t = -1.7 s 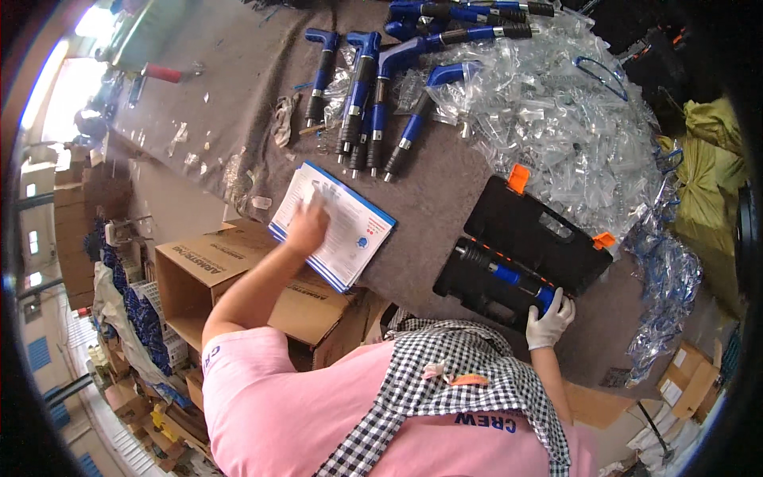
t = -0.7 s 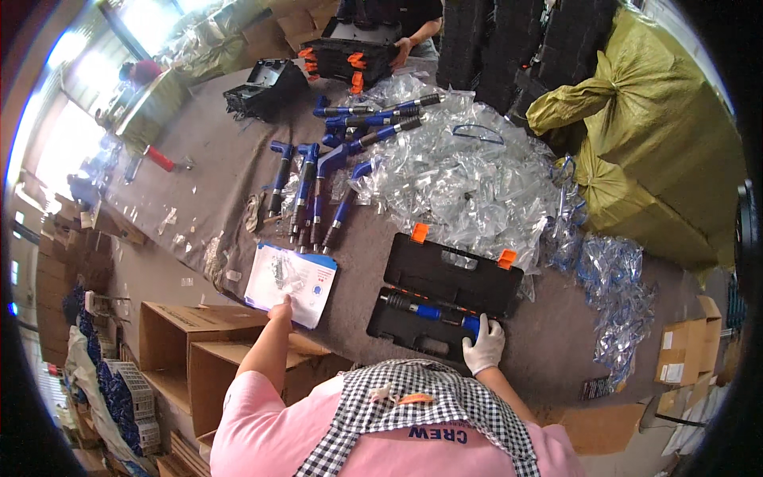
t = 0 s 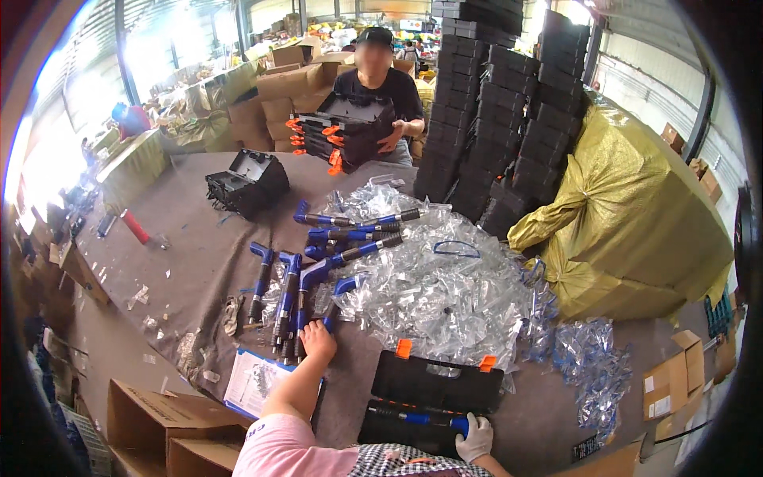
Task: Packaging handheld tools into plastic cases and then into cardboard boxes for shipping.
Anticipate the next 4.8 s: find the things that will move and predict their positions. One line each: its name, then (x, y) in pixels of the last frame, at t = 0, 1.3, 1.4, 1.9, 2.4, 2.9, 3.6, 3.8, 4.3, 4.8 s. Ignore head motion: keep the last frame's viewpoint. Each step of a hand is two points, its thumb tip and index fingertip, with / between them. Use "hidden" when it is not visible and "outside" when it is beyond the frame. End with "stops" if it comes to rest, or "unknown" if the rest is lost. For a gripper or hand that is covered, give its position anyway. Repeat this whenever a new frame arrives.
stack of open black tool cases: (343, 131) (343, 131) (343, 131) (343, 131) (343, 131) (479, 256) (493, 293) stops
small clear bag of metal parts: hidden hidden hidden hidden hidden hidden hidden (362, 284) (382, 402) (386, 436)
left hand: (332, 337)/(319, 324) (328, 339)/(311, 318) (332, 336)/(316, 315) (308, 311)/(285, 299) (326, 297)/(331, 300) (450, 251)/(428, 254) (368, 291)/(351, 275) (367, 284)/(356, 276) (360, 408)/(359, 407) (383, 441)/(377, 435)
right hand: (460, 436)/(472, 415) (461, 433)/(470, 411) (466, 429)/(474, 408) (468, 435)/(479, 415) (471, 396)/(485, 375) (472, 398)/(490, 378) (482, 422)/(496, 405) (503, 416)/(516, 407) (533, 339)/(548, 333) (569, 371)/(569, 369)

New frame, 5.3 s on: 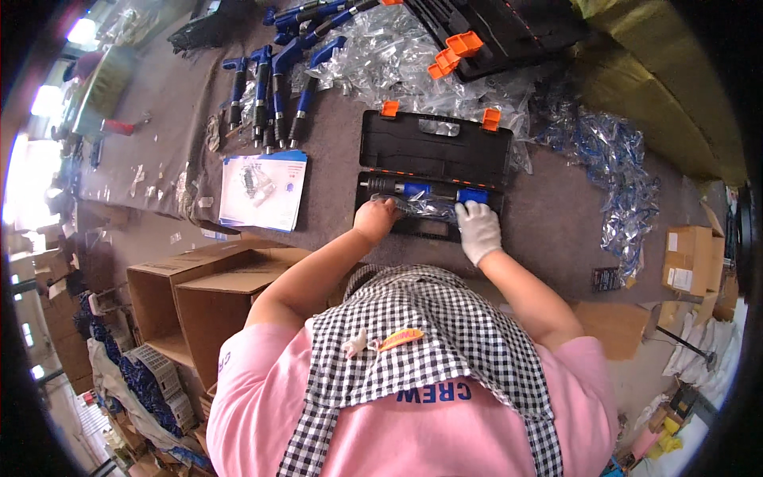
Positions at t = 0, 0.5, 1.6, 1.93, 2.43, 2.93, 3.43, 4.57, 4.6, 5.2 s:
black plastic tool case with orange latches: (432, 175) (432, 175) (432, 175) (432, 175) (432, 175) (432, 175) (440, 176) (435, 208) stops
white and blue instruction sheet: (262, 191) (262, 191) (253, 167) (356, 166) (428, 182) (437, 182) (437, 175) hidden hidden hidden
bagged safety glasses: (429, 210) (422, 207) (412, 207) (410, 205) hidden hidden hidden hidden hidden hidden
left hand: (399, 212)/(388, 210) (405, 219)/(390, 218) (230, 179)/(236, 183) (370, 199)/(372, 189) (430, 205)/(435, 174) (429, 149)/(423, 133) (416, 138)/(403, 131) (378, 242)/(377, 216) (378, 247)/(379, 219) (376, 237)/(395, 195)
right hand: (464, 219)/(462, 210) (451, 244)/(448, 217) (442, 223)/(442, 209) (416, 181)/(410, 184) (472, 184)/(475, 192) (443, 230)/(441, 206) (443, 214)/(443, 189) (486, 280)/(491, 261) (494, 289)/(497, 272) (478, 236)/(466, 210)

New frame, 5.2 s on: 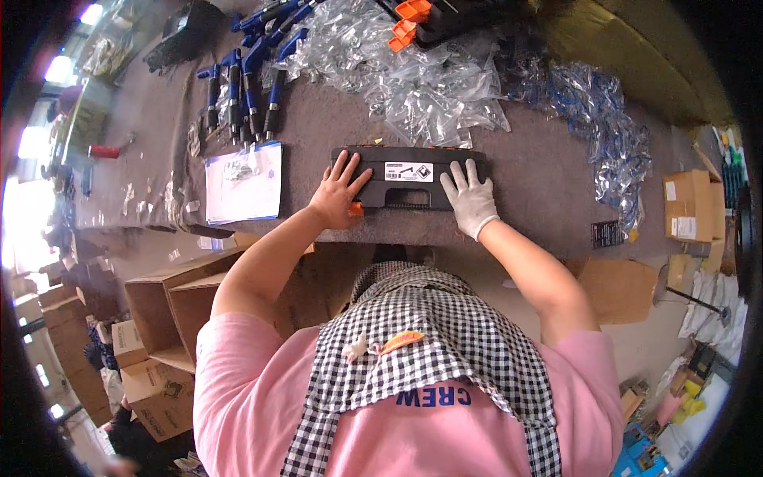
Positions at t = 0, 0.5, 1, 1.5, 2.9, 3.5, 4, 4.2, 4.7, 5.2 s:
black plastic tool case with orange latches: (408, 178) (410, 174) (281, 258) (237, 304) hidden hidden hidden hidden hidden hidden
black plastic tool case with orange latches: hidden hidden outside outside (459, 7) (384, 155) (379, 142) (391, 138) outside outside
stack of open black tool cases: (453, 19) (453, 19) (453, 19) (453, 19) (453, 19) (453, 19) (453, 19) (453, 19) (453, 19) outside
left hand: (358, 215)/(370, 169) (406, 218)/(416, 186) (346, 257)/(326, 252) (248, 306)/(244, 311) (273, 11)/(298, 17) (335, 162)/(319, 162) (336, 111)/(321, 88) (365, 114)/(370, 111) outside outside
right hand: (461, 199)/(445, 174) (465, 214)/(472, 174) (507, 204)/(512, 184) (473, 220)/(468, 209) (487, 114)/(483, 108) (468, 179)/(477, 175) (469, 171)/(477, 164) (478, 175)/(483, 168) (488, 51)/(490, 48) (473, 4)/(476, 11)

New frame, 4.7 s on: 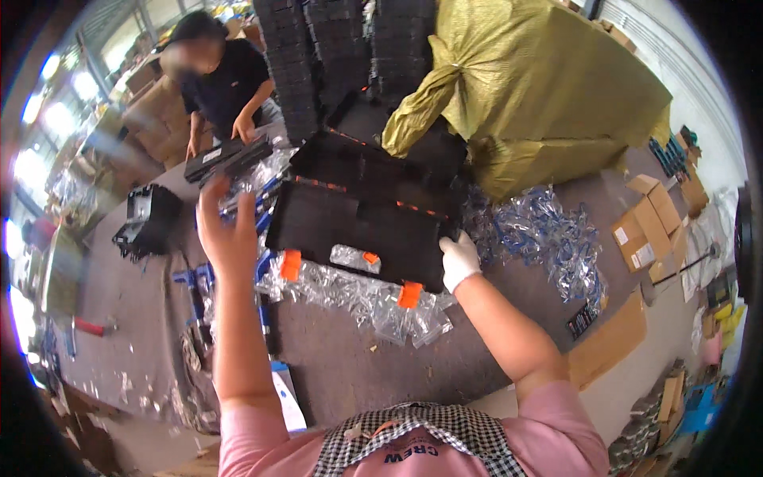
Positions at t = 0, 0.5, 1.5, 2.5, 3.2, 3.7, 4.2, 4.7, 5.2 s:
black plastic tool case with orange latches: (367, 205) (369, 161) (357, 186) hidden hidden (433, 337) (432, 328) (424, 337) (424, 337)
stack of open black tool cases: (376, 155) (366, 178) (372, 208) (359, 234) (416, 268) (434, 350) (419, 342) (417, 349) (417, 349)
blue and black nail gun: (262, 304) (262, 304) (262, 304) (262, 304) (262, 304) (262, 304) (268, 293) (336, 288) (445, 330)
left hand: (246, 195)/(224, 179) (346, 189)/(333, 191) (288, 184)/(295, 192) (408, 236)/(407, 233) (505, 313)/(495, 310) (402, 279)/(388, 252) (273, 299)/(259, 291) (336, 300)/(312, 296) (374, 349)/(352, 322)
right hand: (441, 239)/(440, 231) (416, 192)/(419, 195) (417, 136)/(413, 127) (373, 290)/(394, 269) (405, 361)/(427, 349) (453, 421)/(448, 411) (460, 391)/(455, 353) (474, 323)/(458, 270) (504, 329)/(486, 312)

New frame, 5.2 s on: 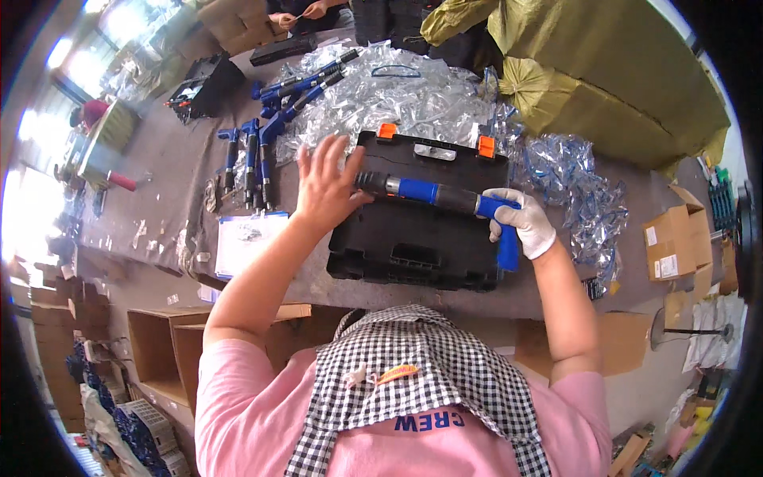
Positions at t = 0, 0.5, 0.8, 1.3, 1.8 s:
black plastic tool case with orange latches: (420, 211) (419, 205) (426, 215) (404, 223) (404, 223)
blue and black nail gun: (439, 197) (418, 218) (419, 228) (399, 232) (399, 232)
small clear bag of metal parts: hidden hidden hidden (253, 153) (359, 245)
left hand: (367, 192)/(354, 152) (342, 249)/(342, 216) (356, 251)/(340, 218) (283, 142)/(279, 149) (333, 257)/(335, 253)
right hand: (495, 211)/(484, 195) (463, 229)/(467, 204) (461, 254)/(467, 208) (458, 245)/(467, 212) (536, 246)/(543, 243)

